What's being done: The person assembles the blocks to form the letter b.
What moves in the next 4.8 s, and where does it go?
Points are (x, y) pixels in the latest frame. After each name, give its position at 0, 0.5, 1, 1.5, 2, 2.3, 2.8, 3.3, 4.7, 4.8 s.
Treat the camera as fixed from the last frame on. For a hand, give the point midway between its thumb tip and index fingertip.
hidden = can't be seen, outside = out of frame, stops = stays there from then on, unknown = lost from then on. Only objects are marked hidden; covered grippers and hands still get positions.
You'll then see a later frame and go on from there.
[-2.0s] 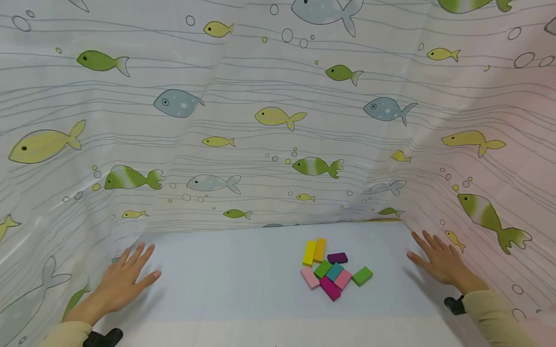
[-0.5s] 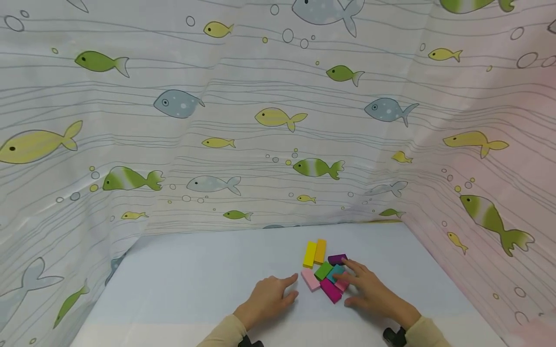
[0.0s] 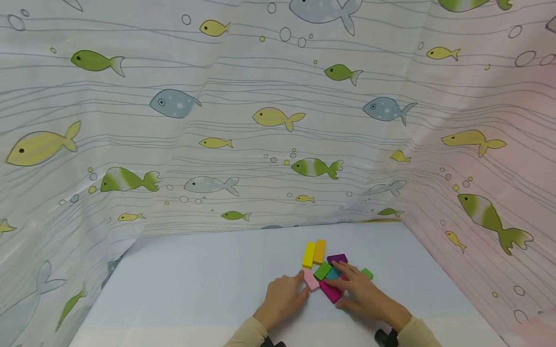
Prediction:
light pink block: (310, 279) (311, 278) (311, 279) (308, 282) (298, 284) (288, 283) (276, 281) (268, 281) (260, 282) (261, 283)
magenta block: (330, 291) (330, 291) (327, 290) (326, 293) (320, 298) (312, 301) (296, 306) (284, 309) (261, 308) (260, 309)
left hand: (302, 282) (306, 282) (305, 282) (302, 285) (293, 287) (283, 287) (271, 284) (263, 286) (252, 286) (253, 288)
right hand: (325, 295) (324, 292) (322, 294) (320, 296) (313, 301) (304, 305) (288, 309) (276, 314) (250, 313) (250, 313)

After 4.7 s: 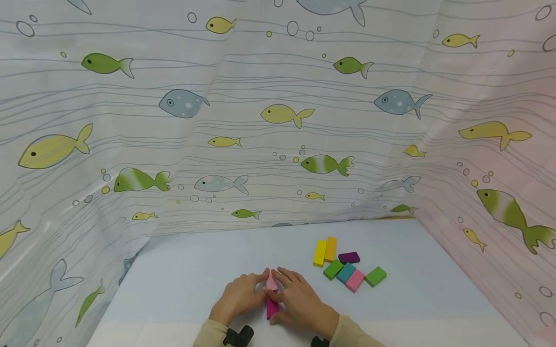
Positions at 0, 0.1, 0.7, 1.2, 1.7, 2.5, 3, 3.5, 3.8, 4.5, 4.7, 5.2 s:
left hand: (263, 284) (264, 286) (270, 297) stops
right hand: (262, 311) (261, 311) (262, 310) (274, 299) (330, 253) (318, 257) (315, 259) (315, 259) (315, 259) (312, 259) (310, 258) (306, 255)

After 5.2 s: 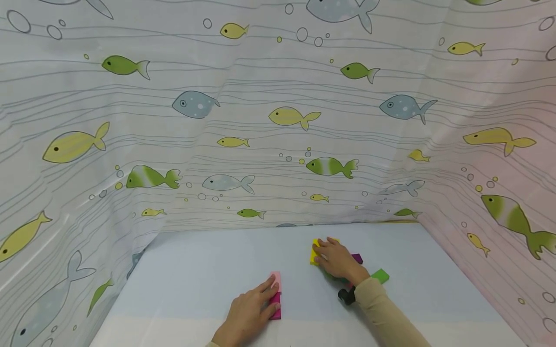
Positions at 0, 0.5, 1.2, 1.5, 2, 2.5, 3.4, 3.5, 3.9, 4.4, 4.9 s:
yellow block: (315, 252) (301, 249) (285, 250) (281, 251) (275, 254) (274, 256) stops
right hand: (310, 255) (295, 252) (279, 252) (275, 254) (269, 259) unknown

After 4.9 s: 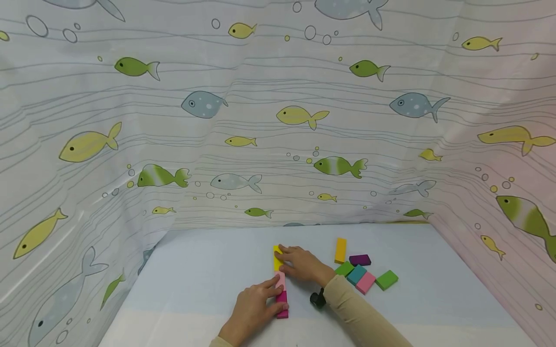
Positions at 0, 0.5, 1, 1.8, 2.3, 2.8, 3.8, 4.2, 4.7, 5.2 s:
orange block: (341, 251) (341, 251) (340, 250) (340, 250) (339, 251) (336, 246) (323, 240) (313, 237) (302, 237) (289, 235)
right hand: (272, 264) (274, 262) (306, 244) (334, 247) (332, 255) (328, 250) (317, 242) (308, 239) (295, 239) (283, 238)

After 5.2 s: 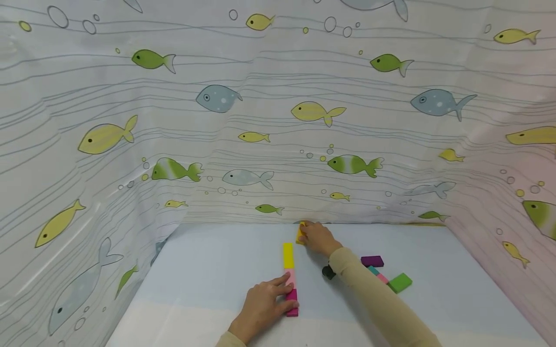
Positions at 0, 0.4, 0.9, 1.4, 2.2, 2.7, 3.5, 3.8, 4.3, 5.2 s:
orange block: (301, 233) (294, 231) (289, 231) stops
right hand: (294, 236) (287, 233) (283, 233) (282, 233) (279, 236) (279, 235) (279, 236) (278, 235) (278, 235) (337, 247)

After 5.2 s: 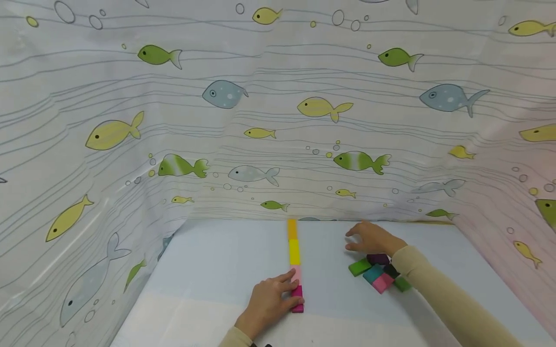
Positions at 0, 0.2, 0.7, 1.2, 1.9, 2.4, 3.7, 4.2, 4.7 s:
green block: (360, 266) (360, 266) (359, 267) (356, 273) (342, 267) (331, 262) (311, 252) stops
right hand: (342, 245) (349, 254) (354, 271) (350, 276) (336, 270) (326, 266) (305, 256) stops

